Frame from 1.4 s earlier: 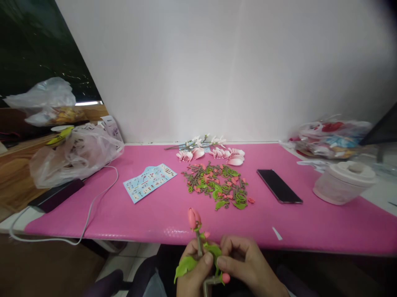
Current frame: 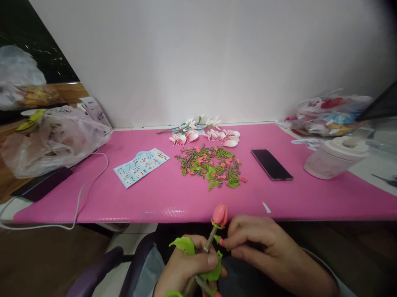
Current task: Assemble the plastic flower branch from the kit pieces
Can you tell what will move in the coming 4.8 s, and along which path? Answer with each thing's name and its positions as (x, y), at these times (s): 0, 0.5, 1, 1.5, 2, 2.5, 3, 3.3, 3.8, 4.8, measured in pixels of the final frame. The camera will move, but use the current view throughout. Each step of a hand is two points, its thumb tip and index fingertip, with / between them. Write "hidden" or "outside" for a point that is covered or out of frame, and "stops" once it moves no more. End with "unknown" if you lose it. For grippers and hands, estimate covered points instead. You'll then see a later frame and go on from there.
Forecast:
plastic flower branch with pink buds: (203, 257) (204, 265) (204, 265) (207, 269) (201, 250) (207, 252) (203, 243) (197, 242) (199, 246) (196, 246)
green plastic leaf piece: (214, 269) (217, 273) (214, 280) (216, 287) (214, 257) (218, 257) (221, 244) (219, 235) (224, 246) (231, 241)
left hand: (219, 256)/(215, 256) (221, 260)/(218, 262) (218, 269)/(215, 264) (220, 272)/(222, 274) (218, 240)/(219, 236) (222, 244)/(220, 248) (215, 234)/(218, 234) (208, 231)/(207, 229) (213, 235)/(210, 239) (194, 226)/(207, 239)
right hand: (229, 251)/(223, 253) (228, 250)/(231, 260) (230, 257)/(228, 265) (232, 266)/(232, 274) (238, 238)/(235, 244) (216, 246)/(221, 247) (225, 236)/(227, 247) (226, 236)/(223, 244) (226, 243)/(223, 252) (227, 241)/(224, 247)

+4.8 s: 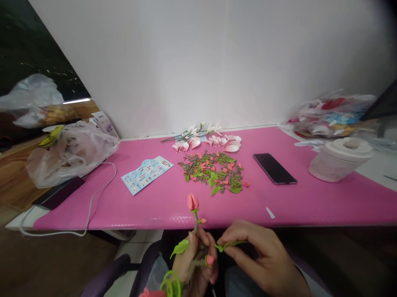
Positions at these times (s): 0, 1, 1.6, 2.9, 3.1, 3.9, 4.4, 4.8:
plastic flower branch with pink buds: (197, 249) (203, 261) (203, 258) (209, 245) (209, 246) (198, 242) (205, 247) (201, 244)
green plastic leaf piece: (231, 244) (217, 263) (225, 248) (231, 238) (232, 237) (218, 243) (225, 245) (218, 242)
left hand: (195, 230)/(209, 243) (200, 249)/(214, 227) (209, 246)/(215, 231) (209, 238)/(209, 235) (213, 242)/(210, 240) (204, 234)/(204, 239) (207, 241)/(207, 242) (205, 237)/(206, 236)
right hand: (227, 245)/(224, 250) (219, 260)/(221, 274) (216, 252)/(218, 256) (222, 239)/(223, 242) (222, 238)/(223, 239) (226, 253)/(219, 250) (227, 231)/(225, 224) (230, 251)/(221, 248)

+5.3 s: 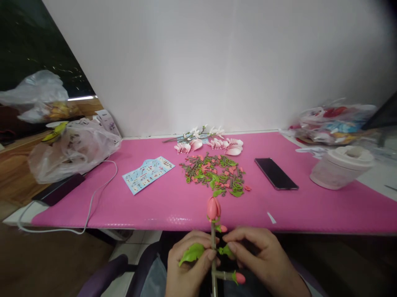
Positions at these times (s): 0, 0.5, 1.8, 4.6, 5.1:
plastic flower branch with pink buds: (214, 254) (206, 247) (211, 251) hidden hidden
green plastic leaf piece: (228, 252) (221, 247) (224, 249) (258, 256) (251, 248)
left hand: (216, 248)/(219, 258) (208, 241)/(210, 245) (215, 247)/(216, 249) unknown
right hand: (226, 240)/(221, 246) (232, 258)/(223, 256) (228, 247)/(221, 247) (269, 267)/(255, 256) (249, 246)/(248, 240)

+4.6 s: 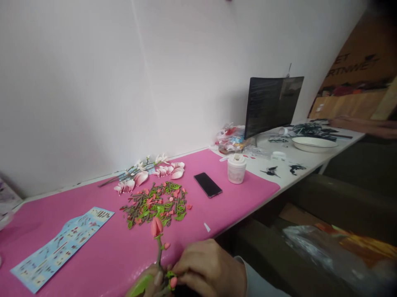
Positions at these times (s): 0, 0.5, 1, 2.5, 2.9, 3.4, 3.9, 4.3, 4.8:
plastic flower branch with pink buds: hidden hidden hidden (146, 287) (151, 287) (152, 291) (159, 293) (148, 293) (154, 292)
green plastic leaf piece: (171, 276) (171, 271) (170, 270) (166, 273) (169, 276) (163, 280) (173, 280) (162, 282) (170, 283)
right hand: (177, 281)/(170, 278) (169, 270)/(170, 264) (177, 271)/(171, 273) (182, 277)/(173, 273) (184, 278)/(174, 277) (175, 283)/(167, 285) (176, 272)/(172, 276) (176, 286)/(163, 286) (170, 280)/(171, 282)

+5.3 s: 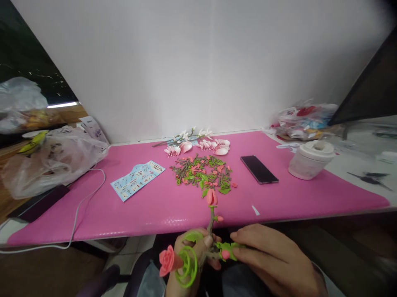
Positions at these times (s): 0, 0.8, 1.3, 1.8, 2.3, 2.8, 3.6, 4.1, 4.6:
plastic flower branch with pink buds: (207, 245) (205, 242) (206, 243) (214, 247) (211, 246) (214, 250) (207, 246) (211, 248) (214, 255)
green plastic leaf piece: (230, 248) (227, 237) (224, 246) (231, 249) (229, 249) (230, 245) (223, 245) (222, 249) (230, 257)
left hand: (216, 235)/(219, 249) (210, 234)/(211, 239) (210, 237)/(211, 242) (216, 243)/(216, 242) (215, 239)/(214, 242) (216, 246)/(217, 250) (210, 240)/(211, 240) (213, 243)/(215, 249) (216, 250)/(218, 260)
right hand: (246, 258)/(229, 253) (237, 247)/(229, 230) (240, 259)/(228, 256) (233, 240)/(237, 249) (239, 252)/(232, 255) (228, 241)/(228, 247) (233, 254)/(224, 253) (227, 253)/(226, 265) (225, 249)/(229, 256)

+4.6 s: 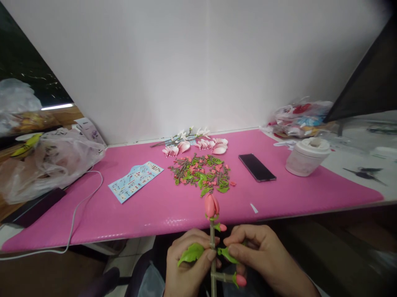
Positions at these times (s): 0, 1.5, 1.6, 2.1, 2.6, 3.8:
plastic flower branch with pink buds: (213, 254) (209, 251) (207, 248) (206, 248) (213, 252) (229, 230)
green plastic leaf piece: (229, 255) (227, 256) (225, 249) (228, 245) (233, 257) (238, 229)
left hand: (215, 249)/(217, 259) (214, 243)/(214, 249) (211, 241)/(211, 244) (209, 241)/(209, 244) (215, 245)/(217, 250) (210, 232)/(212, 226)
right hand: (224, 247)/(228, 254) (241, 259)/(229, 257) (236, 253)/(228, 251) (238, 224)/(239, 242) (233, 246)/(255, 271) (232, 219)/(236, 230)

